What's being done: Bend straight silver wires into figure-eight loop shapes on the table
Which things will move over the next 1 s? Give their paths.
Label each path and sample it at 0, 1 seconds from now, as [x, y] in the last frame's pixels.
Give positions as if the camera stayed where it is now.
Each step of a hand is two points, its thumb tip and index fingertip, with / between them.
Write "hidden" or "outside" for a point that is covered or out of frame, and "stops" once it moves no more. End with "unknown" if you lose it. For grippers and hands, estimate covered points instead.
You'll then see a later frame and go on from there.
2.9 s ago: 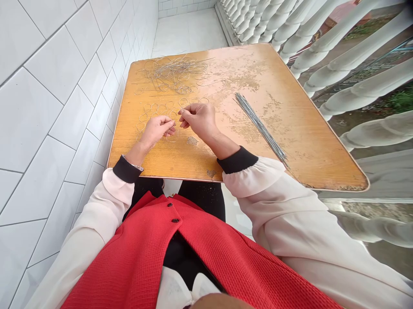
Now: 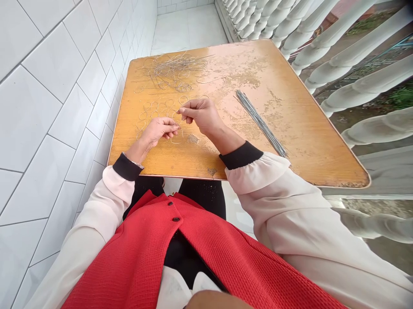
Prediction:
left hand: [179, 127]/[177, 130] [170, 112]/[168, 117]

